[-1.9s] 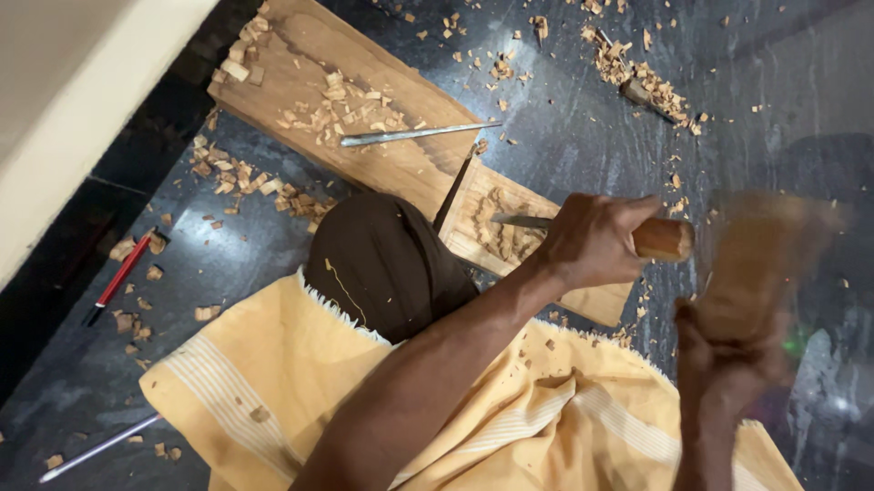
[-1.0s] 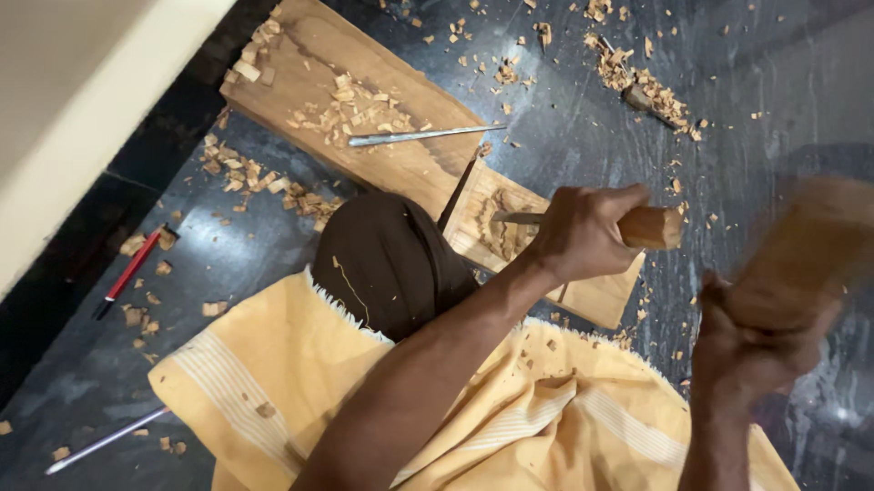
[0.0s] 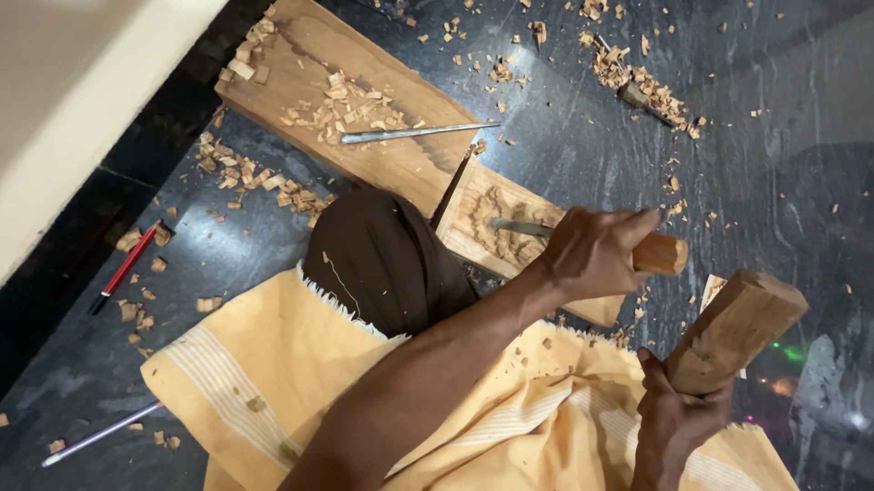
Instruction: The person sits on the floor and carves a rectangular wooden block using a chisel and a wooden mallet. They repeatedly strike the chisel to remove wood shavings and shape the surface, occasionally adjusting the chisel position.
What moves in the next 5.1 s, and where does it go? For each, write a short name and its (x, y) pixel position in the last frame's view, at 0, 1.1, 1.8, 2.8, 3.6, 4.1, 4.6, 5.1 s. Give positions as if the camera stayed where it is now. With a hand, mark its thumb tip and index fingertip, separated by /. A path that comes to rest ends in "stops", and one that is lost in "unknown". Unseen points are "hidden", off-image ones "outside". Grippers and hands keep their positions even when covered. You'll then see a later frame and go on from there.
wooden-handled chisel: (590, 240) (587, 227) (574, 218) (593, 226) (592, 221) (600, 226) (593, 223) (603, 227)
wooden mallet: (731, 337) (730, 252) (735, 260) (733, 338) (752, 256) (799, 276) (779, 270) (827, 284)
left hand: (653, 262)/(648, 234) (640, 236)/(645, 202) (656, 221)/(641, 191) (644, 230)/(655, 205) (639, 225)/(646, 201) (658, 230)/(664, 205) (645, 233)/(648, 205) (659, 228)/(662, 209)
right hand: (647, 355)/(693, 350) (687, 291)/(746, 285) (691, 290)/(757, 275) (647, 357)/(688, 353) (685, 293)/(741, 282) (696, 299)/(766, 289) (682, 306)/(735, 293) (738, 288)/(769, 286)

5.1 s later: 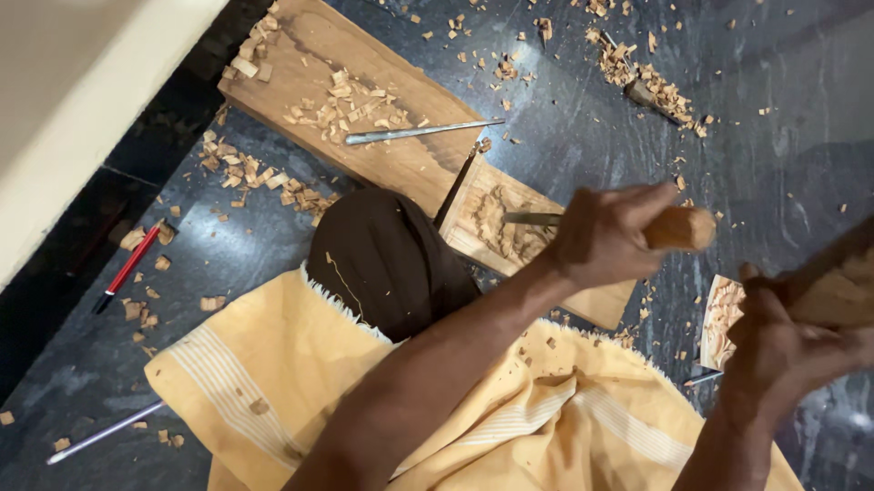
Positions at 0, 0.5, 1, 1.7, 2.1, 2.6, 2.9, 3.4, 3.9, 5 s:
wooden-handled chisel: (609, 224) (602, 222) (595, 217) (596, 212) (592, 204) (572, 209) (609, 236) (595, 199) (613, 220) (595, 205)
wooden mallet: (837, 284) (821, 286) (738, 241) (745, 210) (804, 183) (808, 231) (787, 332) (762, 331) (745, 333) (761, 190)
left hand: (666, 226)/(670, 206) (659, 232)/(662, 204) (652, 227)/(655, 199) (650, 216)/(651, 186) (651, 206)/(644, 181) (665, 212)/(651, 191) (686, 248)/(685, 220) (676, 195)/(666, 169) (691, 226)/(682, 196) (655, 204)/(646, 181)
right hand: (745, 287)/(778, 286) (725, 307)/(776, 302) (704, 274)/(764, 272) (706, 255)/(760, 238) (754, 229)/(788, 223) (733, 274)/(801, 259) (679, 343)/(723, 346) (666, 350)/(710, 348) (653, 349)/(697, 348) (730, 240)/(785, 225)

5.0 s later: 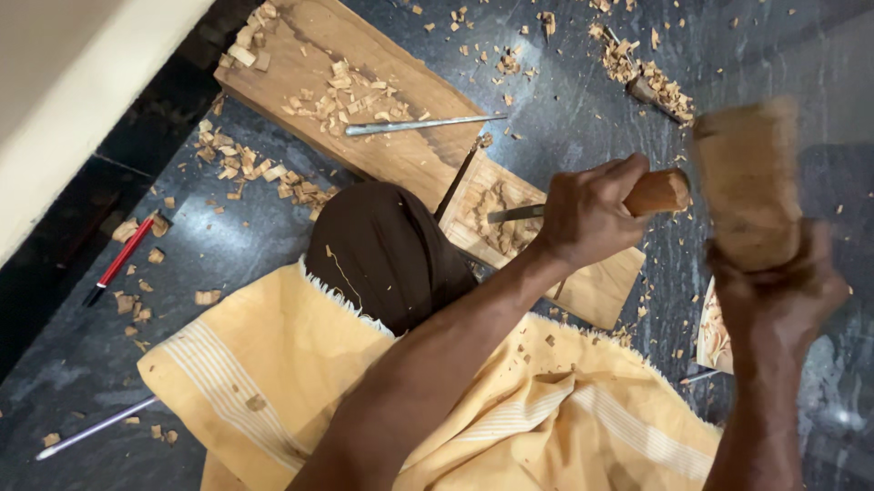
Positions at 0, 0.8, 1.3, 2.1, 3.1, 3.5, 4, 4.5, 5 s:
wooden-handled chisel: (590, 202) (596, 221) (600, 206) (601, 196) (629, 227) (604, 217) (604, 215) (594, 198) (606, 211)
wooden mallet: (750, 190) (762, 315) (787, 266) (783, 172) (839, 246) (823, 261) (805, 228) (808, 195) (815, 230)
left hand: (648, 202)/(641, 179) (675, 230)/(669, 200) (651, 214)/(660, 177) (662, 196)/(661, 161) (693, 228)/(700, 204) (678, 228)/(671, 189) (663, 217)/(667, 187) (658, 197)/(649, 163) (664, 212)/(669, 185)
right hand: (720, 238)/(772, 224) (666, 334)/(701, 335) (684, 298)/(733, 287) (704, 234)/(752, 206) (773, 252)/(787, 251) (738, 291)/(784, 277) (747, 264)/(763, 255) (752, 232)/(785, 218) (730, 269)/(789, 247)

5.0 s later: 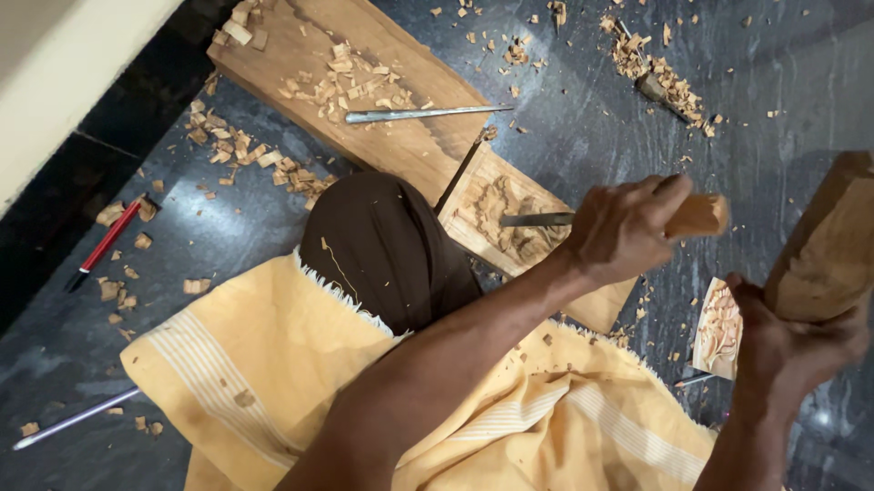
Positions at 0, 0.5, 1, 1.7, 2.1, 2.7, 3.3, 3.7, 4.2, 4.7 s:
wooden-handled chisel: (613, 217) (610, 217) (609, 215) (606, 207) (604, 208) (602, 206) (596, 199) (595, 199) (609, 221) (602, 216)
wooden mallet: (828, 245) (829, 244) (763, 221) (795, 209) (772, 206) (756, 194) (813, 177) (791, 179) (808, 270) (802, 288)
left hand: (673, 221)/(680, 193) (662, 221)/(674, 189) (660, 216)/(679, 188) (662, 214)/(674, 177) (658, 211)/(672, 168) (660, 206)/(665, 169) (662, 207)/(657, 171) (650, 200)/(651, 168) (673, 226)/(682, 208) (656, 221)/(666, 200)
right hand: (737, 281)/(799, 261) (734, 285)/(775, 274) (695, 261)/(740, 245) (707, 256)/(739, 247) (703, 251)/(746, 230) (713, 247)/(749, 227) (726, 227)/(777, 194) (748, 218)/(787, 202) (701, 299)/(732, 292) (693, 307)/(726, 309)

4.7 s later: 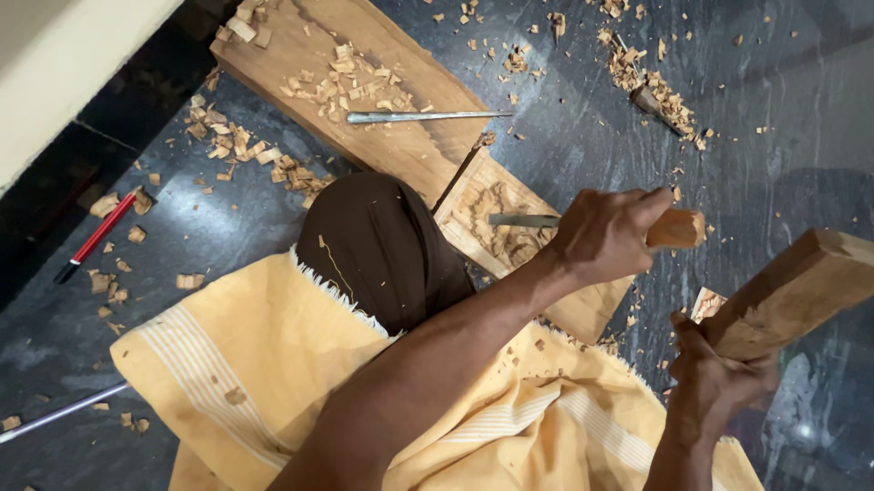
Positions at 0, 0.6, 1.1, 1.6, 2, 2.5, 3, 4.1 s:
wooden mallet: (787, 300) (767, 248) (801, 296) (735, 262) (753, 260) (735, 245) (811, 276) (797, 275)
left hand: (649, 231)/(659, 210) (641, 230)/(647, 199) (653, 240)/(668, 210) (640, 227)/(654, 214) (647, 224)/(664, 204) (646, 222)/(657, 206) (662, 237)/(676, 222) (651, 226)/(658, 205)
right hand: (682, 317)/(714, 319) (693, 281)/(751, 269) (695, 305)/(729, 309) (662, 292)/(710, 281) (658, 291)/(702, 276) (679, 279)/(730, 261) (717, 290)/(745, 289) (697, 292)/(731, 298)

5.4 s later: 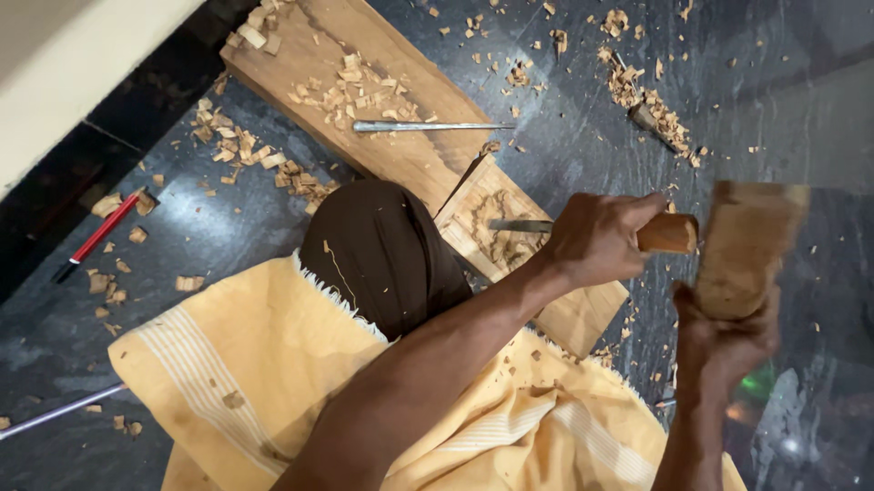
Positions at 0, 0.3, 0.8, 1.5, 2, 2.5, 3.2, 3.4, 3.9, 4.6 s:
wooden-handled chisel: (594, 229) (593, 224) (590, 222) (585, 217) (604, 254) (598, 237) (595, 238) (592, 237) (590, 235) (599, 254)
wooden mallet: (746, 252) (797, 248) (803, 229) (799, 224) (804, 310) (809, 304) (785, 285) (782, 282) (729, 273) (788, 331)
left hand: (643, 244)/(653, 218) (643, 237)/(661, 205) (644, 234)/(652, 201) (638, 229)/(643, 202) (645, 285)/(665, 268) (642, 261)/(659, 237) (634, 261)/(656, 239) (631, 263)/(652, 237) (632, 256)/(651, 236) (646, 296)/(662, 264)
right hand: (686, 279)/(751, 254) (700, 273)/(748, 265) (705, 259)/(755, 242) (712, 260)/(756, 247) (699, 329)/(751, 319) (705, 331)/(759, 319) (673, 310)/(729, 292) (673, 312)/(734, 293) (671, 300)/(724, 302) (675, 338)/(723, 336)

